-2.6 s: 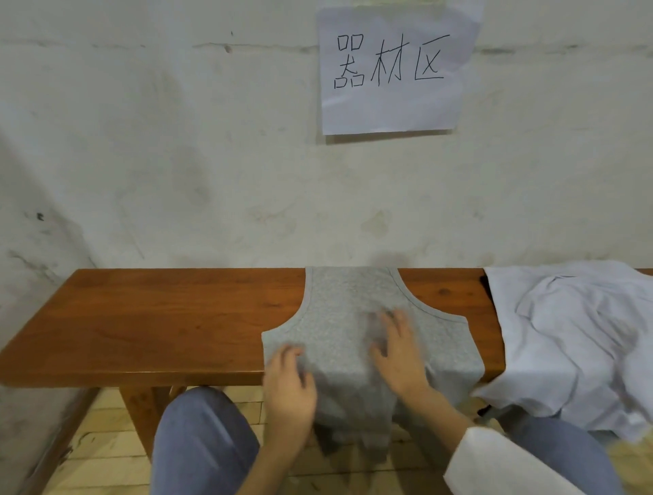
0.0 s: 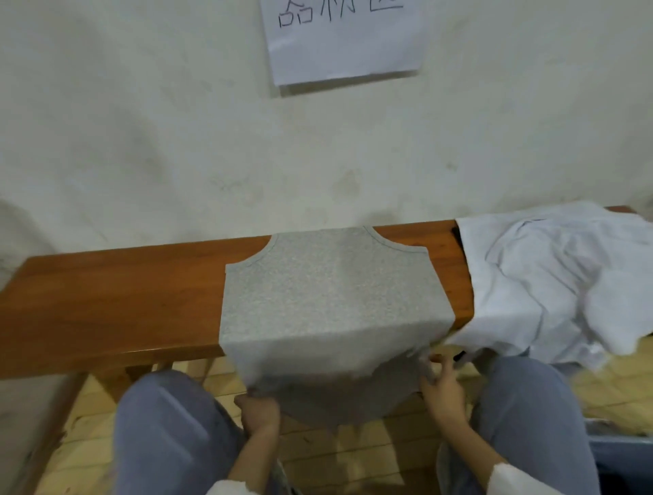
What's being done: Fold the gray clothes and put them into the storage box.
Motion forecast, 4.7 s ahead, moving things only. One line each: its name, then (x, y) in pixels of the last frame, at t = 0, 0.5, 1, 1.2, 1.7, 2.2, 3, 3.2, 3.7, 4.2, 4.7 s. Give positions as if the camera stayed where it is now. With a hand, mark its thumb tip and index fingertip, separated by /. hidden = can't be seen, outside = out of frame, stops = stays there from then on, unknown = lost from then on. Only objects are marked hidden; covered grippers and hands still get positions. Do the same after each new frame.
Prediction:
gray tank top: (335, 322) (333, 312) (334, 304) (331, 294) (330, 288) (333, 292) (333, 301) (333, 300) (338, 296) (337, 319) (338, 308)
left hand: (267, 399)/(262, 400) (234, 330)/(232, 321) (199, 301)/(204, 294) (193, 262)/(200, 259) (281, 273)/(270, 255) (308, 294)/(295, 269) (259, 365)/(246, 368) (250, 357)/(252, 358) (221, 301)/(223, 317) (162, 329)/(171, 348) (155, 325)/(164, 322)
right hand: (420, 373)/(428, 358) (453, 323)/(458, 313) (474, 279)/(467, 291) (465, 245)/(463, 268) (377, 267)/(389, 246) (368, 293)/(380, 265) (427, 334)/(426, 334) (441, 331)/(437, 333) (461, 288)/(450, 291) (535, 302)/(529, 303) (551, 300)/(538, 309)

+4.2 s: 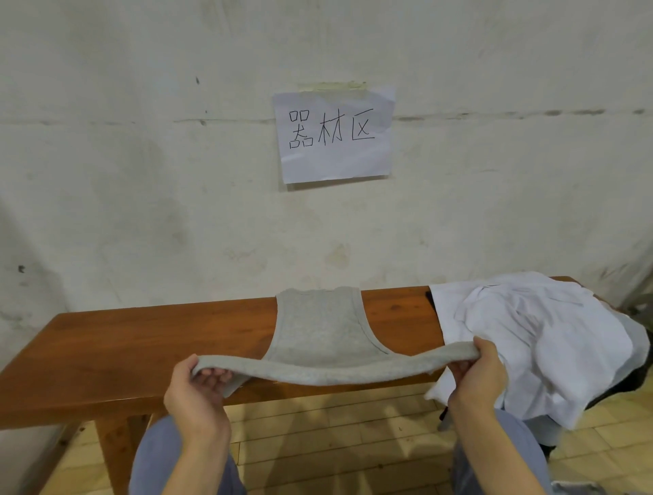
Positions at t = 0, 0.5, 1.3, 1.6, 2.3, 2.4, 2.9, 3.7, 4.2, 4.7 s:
gray tank top: (326, 347) (327, 338) (320, 323) (323, 347) (323, 354) (321, 355) (319, 341) (325, 341) (320, 345) (321, 349)
left hand: (194, 354)/(202, 366) (190, 350)/(198, 348) (288, 333)/(277, 313) (297, 357)/(282, 342) (268, 310)/(268, 312) (266, 309)/(263, 313) (254, 297)/(253, 299) (304, 335)/(293, 322) (324, 342)/(313, 319) (320, 384)/(309, 330)
right hand: (475, 338)/(469, 338) (485, 336)/(474, 341) (354, 327)/(372, 312) (363, 351)/(380, 331) (377, 296)/(378, 291) (377, 296)/(381, 298) (375, 281)/(377, 277) (328, 325)/(343, 300) (328, 338)/(335, 313) (339, 368)/(348, 329)

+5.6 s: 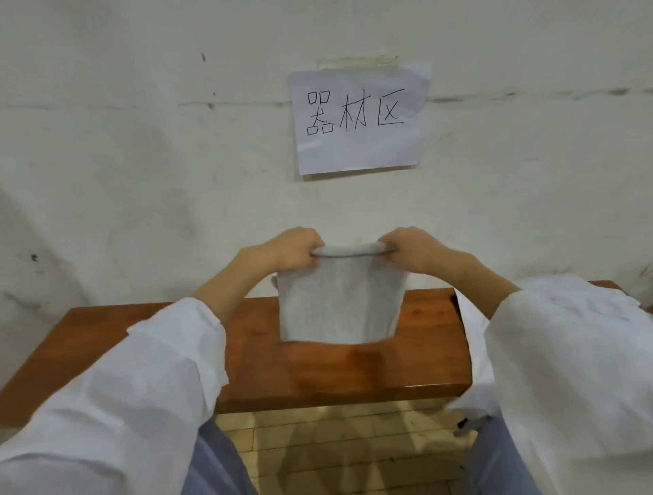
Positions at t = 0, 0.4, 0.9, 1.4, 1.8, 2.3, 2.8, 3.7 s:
gray tank top: (340, 293) (334, 325) (333, 341) (339, 350) (338, 338) (335, 342) (329, 337) (536, 395)
left hand: (310, 261)/(307, 264) (302, 355)/(334, 323) (314, 324)/(318, 316) (299, 312)/(300, 302) (290, 306)/(299, 289) (328, 330)/(318, 315) (348, 357)/(346, 329) (467, 379)/(485, 370)
right hand: (385, 252)/(383, 255) (380, 346)/(363, 323) (383, 336)/(370, 326) (368, 308)/(371, 304) (369, 287)/(369, 286) (341, 324)/(352, 305) (377, 335)/(390, 314) (574, 392)/(568, 394)

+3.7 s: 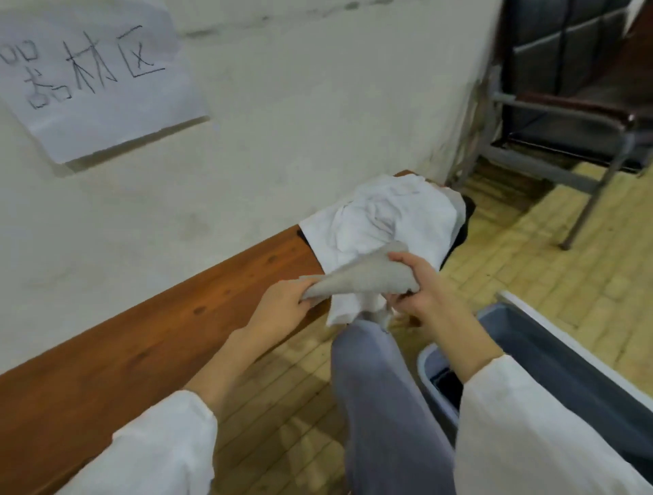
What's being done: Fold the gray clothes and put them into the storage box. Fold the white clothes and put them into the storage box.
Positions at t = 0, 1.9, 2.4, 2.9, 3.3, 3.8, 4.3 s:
gray tank top: (362, 276) (491, 398) (485, 390) (486, 394) (521, 361) hidden hidden
white tank top: (393, 219) (393, 219) (393, 219) (393, 219) (393, 219) (377, 249) (356, 265)
right hand: (386, 259)/(383, 262) (516, 433)/(528, 435) (494, 402)/(510, 390) (493, 403)/(514, 396) (482, 295)/(484, 290) (405, 227)/(404, 226) (333, 194)/(330, 190)

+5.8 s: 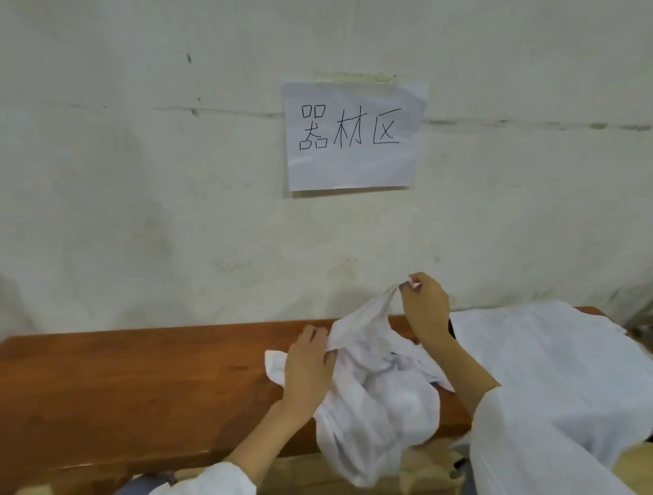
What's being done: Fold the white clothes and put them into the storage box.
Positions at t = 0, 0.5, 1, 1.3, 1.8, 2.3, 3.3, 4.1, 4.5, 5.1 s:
white tank top: (369, 388) (352, 397) (329, 390) (337, 392) (330, 380) (340, 391) (340, 404) (348, 399) (327, 401) (319, 403)
left hand: (333, 342)/(331, 338) (334, 386)/(322, 364) (288, 356)/(282, 321) (320, 368)/(325, 351) (312, 328)/(304, 307) (301, 387)/(291, 349) (298, 382)/(276, 375) (327, 370)/(336, 381) (247, 353)/(243, 320) (285, 359)/(251, 348)
right hand: (410, 282)/(404, 283) (368, 383)/(380, 370) (356, 385)/(354, 370) (365, 366)/(367, 342) (343, 332)/(349, 320) (371, 375)/(390, 353) (369, 376)/(389, 353) (383, 383)/(393, 353) (382, 382)/(394, 352) (362, 361)/(363, 331)

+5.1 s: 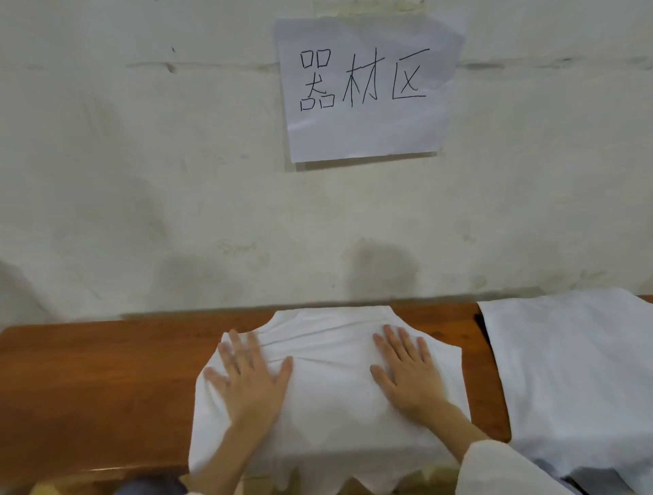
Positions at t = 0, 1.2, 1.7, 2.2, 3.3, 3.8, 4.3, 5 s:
white tank top: (332, 393) (336, 407) (336, 387) (333, 390) (342, 446) (336, 417) (337, 414) (344, 426)
left hand: (288, 357)/(253, 342) (346, 462)/(348, 466) outside/(258, 491) (251, 494)/(241, 494) outside (209, 408)/(206, 404) (207, 392)/(207, 397) (163, 390)/(161, 382)
right hand: (375, 364)/(378, 326) (360, 424)/(362, 443) (433, 477)/(437, 474) (426, 485)/(443, 475) outside (457, 397)/(449, 390) (462, 376)/(466, 385) (515, 367)/(514, 364)

